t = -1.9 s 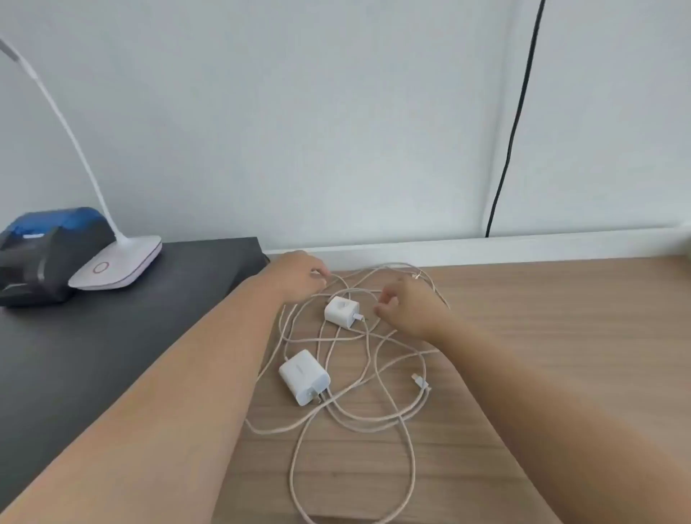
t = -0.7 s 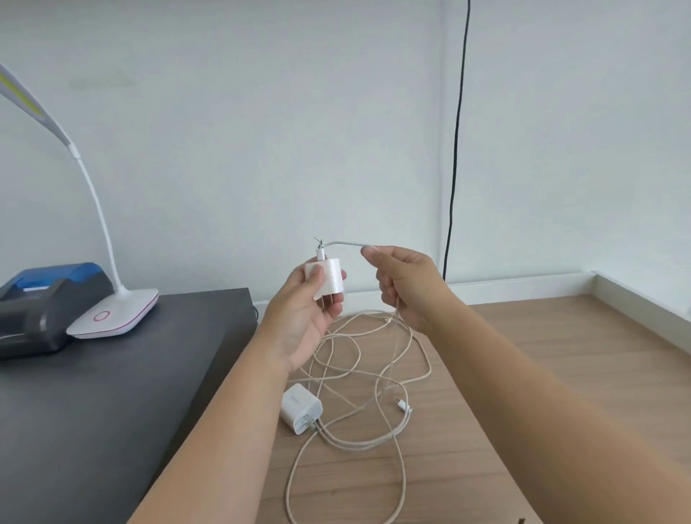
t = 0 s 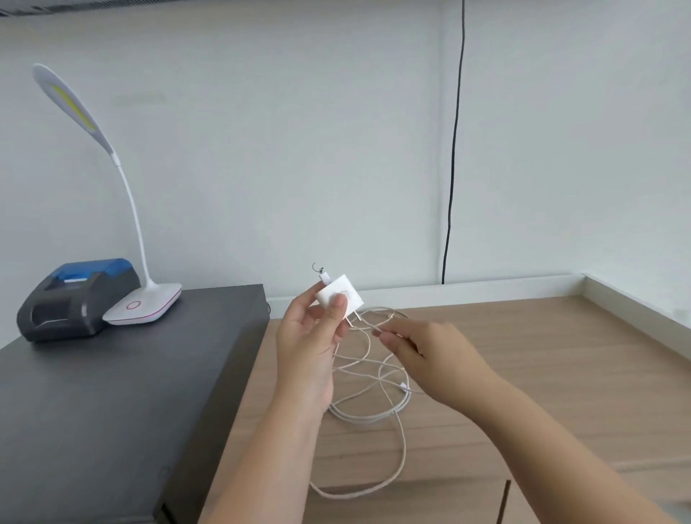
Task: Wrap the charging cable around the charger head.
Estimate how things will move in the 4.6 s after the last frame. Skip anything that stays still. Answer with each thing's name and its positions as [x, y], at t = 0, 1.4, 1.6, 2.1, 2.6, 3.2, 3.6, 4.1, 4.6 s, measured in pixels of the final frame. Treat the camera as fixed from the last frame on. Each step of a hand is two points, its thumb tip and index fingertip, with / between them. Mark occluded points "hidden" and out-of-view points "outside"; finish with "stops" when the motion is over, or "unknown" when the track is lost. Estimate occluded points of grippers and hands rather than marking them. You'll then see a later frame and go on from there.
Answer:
small white charger with attached cable: [339, 296] [350, 387] [347, 387] [320, 389] [363, 425] [379, 457] [378, 445] [353, 388] [308, 358]
left hand: [343, 296]/[332, 281] [352, 398]/[340, 362] [346, 390]/[338, 371] [316, 390]/[310, 375] [364, 431]/[353, 391] [384, 462]/[379, 414] [383, 459]/[373, 407] [353, 388]/[343, 362] [305, 361]/[297, 342]
right hand: [384, 329]/[381, 337] [392, 403]/[374, 405] [392, 429]/[376, 426] [376, 440]/[375, 448] [379, 406]/[380, 409] [387, 436]/[414, 425] [382, 389]/[401, 408] [375, 396]/[378, 424] [351, 431]/[333, 424]

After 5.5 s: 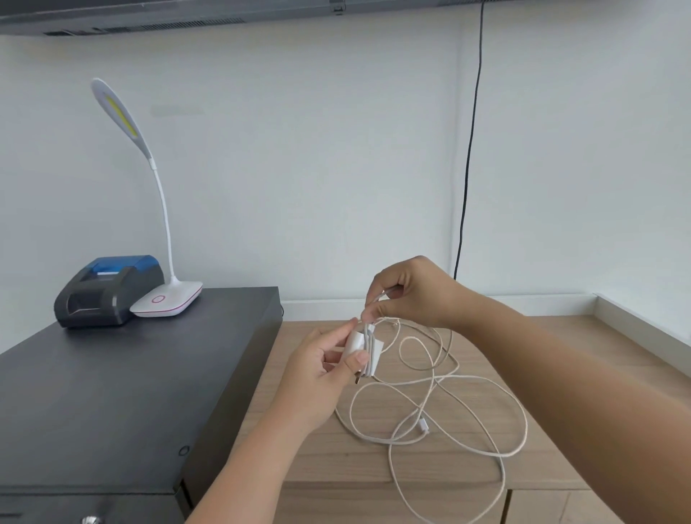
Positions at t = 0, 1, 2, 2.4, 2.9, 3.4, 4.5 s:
small white charger with attached cable: [364, 353] [340, 324] [367, 368] [386, 386] [381, 398] [376, 378] [368, 364]
left hand: [367, 351]/[358, 316] [337, 335]/[327, 311] [365, 374]/[359, 339] [376, 386]/[382, 347] [369, 393]/[378, 359] [375, 386]/[363, 342] [364, 359]/[360, 331]
right hand: [358, 316]/[366, 310] [380, 392]/[364, 383] [415, 330]/[420, 331] [400, 300]/[407, 300] [394, 316]/[400, 318] [376, 369]/[368, 384] [378, 390]/[376, 392]

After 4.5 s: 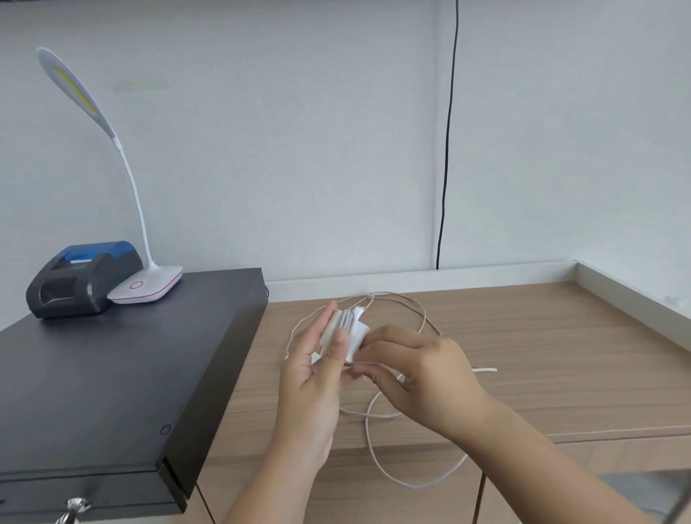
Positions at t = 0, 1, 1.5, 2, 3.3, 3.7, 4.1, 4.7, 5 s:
small white charger with attached cable: [345, 334] [358, 357] [326, 307] [356, 338] [330, 267] [300, 212] [284, 186] [320, 180] [347, 188]
left hand: [341, 329]/[338, 303] [368, 381]/[355, 334] [336, 314]/[317, 290] [359, 353]/[356, 311] [326, 272]/[322, 255] [299, 215]/[296, 205] [286, 187]/[283, 181] [325, 182]/[306, 174] [349, 192]/[339, 187]
right hand: [356, 358]/[354, 361] [368, 318]/[372, 321] [359, 353]/[357, 367] [372, 304]/[377, 302] [389, 353]/[380, 335] [445, 268]/[441, 273] [508, 166]/[498, 163] [487, 127]/[480, 117] [408, 215]/[396, 198]

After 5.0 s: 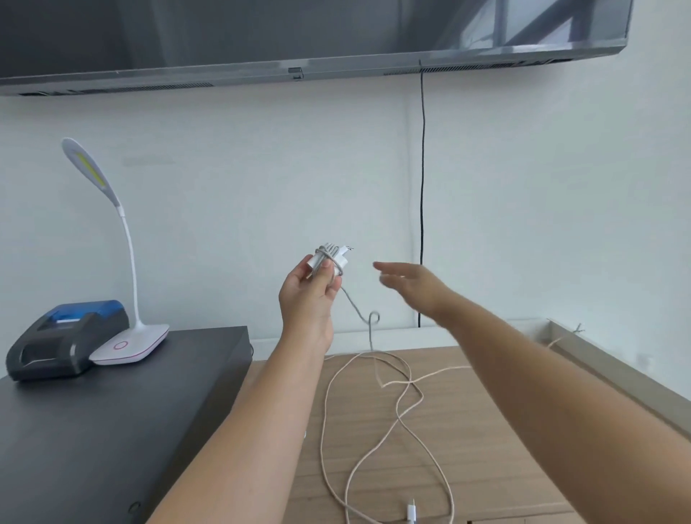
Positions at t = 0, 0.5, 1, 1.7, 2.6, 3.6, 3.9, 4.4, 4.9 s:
small white charger with attached cable: [328, 259] [346, 303] [345, 337] [363, 370] [365, 375] [328, 323] [339, 326] [353, 350] [366, 371]
left hand: [329, 264]/[321, 257] [341, 304]/[335, 290] [345, 335]/[336, 320] [357, 377]/[367, 346] [352, 379]/[361, 358] [319, 329]/[322, 321] [332, 331]/[330, 323] [349, 349]/[339, 334] [366, 377]/[373, 346]
right hand: [384, 283]/[374, 267] [361, 322]/[350, 325] [360, 365]/[363, 381] [382, 375]/[384, 381] [390, 364]/[384, 357] [403, 342]/[393, 338] [392, 374]/[386, 379] [369, 385]/[374, 394] [372, 363]/[387, 361]

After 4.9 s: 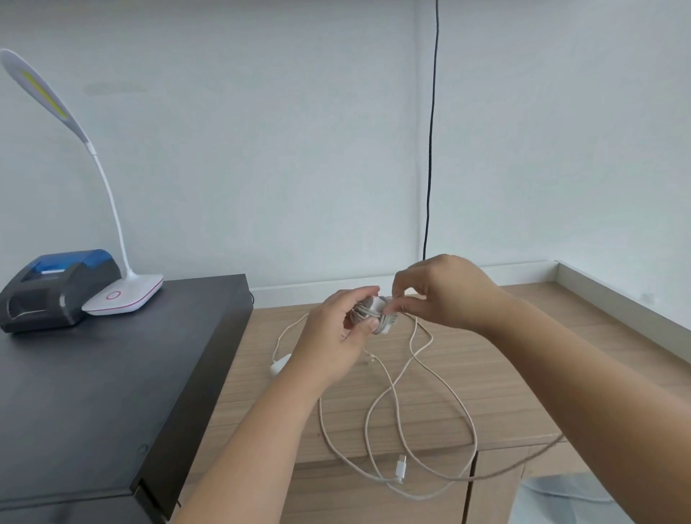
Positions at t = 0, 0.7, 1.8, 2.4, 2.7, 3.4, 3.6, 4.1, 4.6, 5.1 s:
small white charger with attached cable: [374, 313] [370, 282] [381, 342] [399, 378] [402, 376] [420, 396] [416, 389] [376, 355] [378, 387] [392, 410]
left hand: [374, 320]/[381, 288] [361, 296]/[357, 268] [383, 347]/[374, 314] [396, 389]/[393, 345] [397, 387]/[395, 343] [417, 406]/[413, 362] [413, 405]/[411, 356] [370, 370]/[358, 337] [373, 395]/[365, 365] [396, 421]/[383, 382]
right hand: [381, 305]/[396, 303] [378, 299]/[378, 319] [395, 339]/[401, 344] [397, 355]/[411, 359] [402, 355]/[390, 352] [416, 348]/[420, 361] [405, 357]/[414, 375] [387, 414]/[373, 409] [396, 434]/[390, 437] [406, 434]/[417, 445]

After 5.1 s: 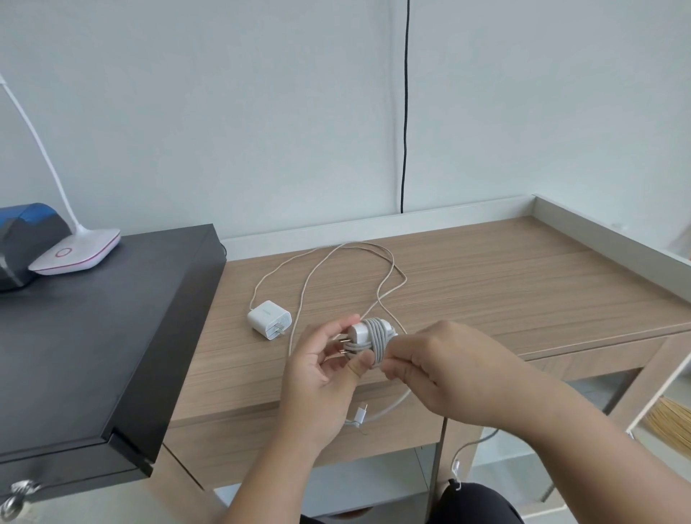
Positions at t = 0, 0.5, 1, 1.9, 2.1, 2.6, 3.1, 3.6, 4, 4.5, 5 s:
small white charger with attached cable: [370, 340] [401, 368] [387, 340] [371, 358] [379, 370] [393, 372] [365, 320] [370, 335] [372, 326] [373, 329] [360, 360]
left hand: [375, 351]/[361, 315] [395, 385]/[392, 339] [387, 360]/[373, 315] [373, 371]/[364, 334] [383, 383]/[378, 343] [387, 393]/[379, 338] [357, 335]/[345, 300] [374, 350]/[363, 312] [378, 344]/[357, 307] [368, 323]/[380, 309] [371, 351]/[376, 332]
right hand: [385, 360]/[396, 371] [384, 322]/[404, 332] [382, 340]/[387, 372] [390, 354]/[395, 355] [385, 342]/[387, 348] [387, 342]/[395, 368] [369, 363]/[383, 385] [381, 351]/[387, 356] [391, 332]/[389, 343] [381, 345]/[377, 349] [376, 382]/[377, 368]

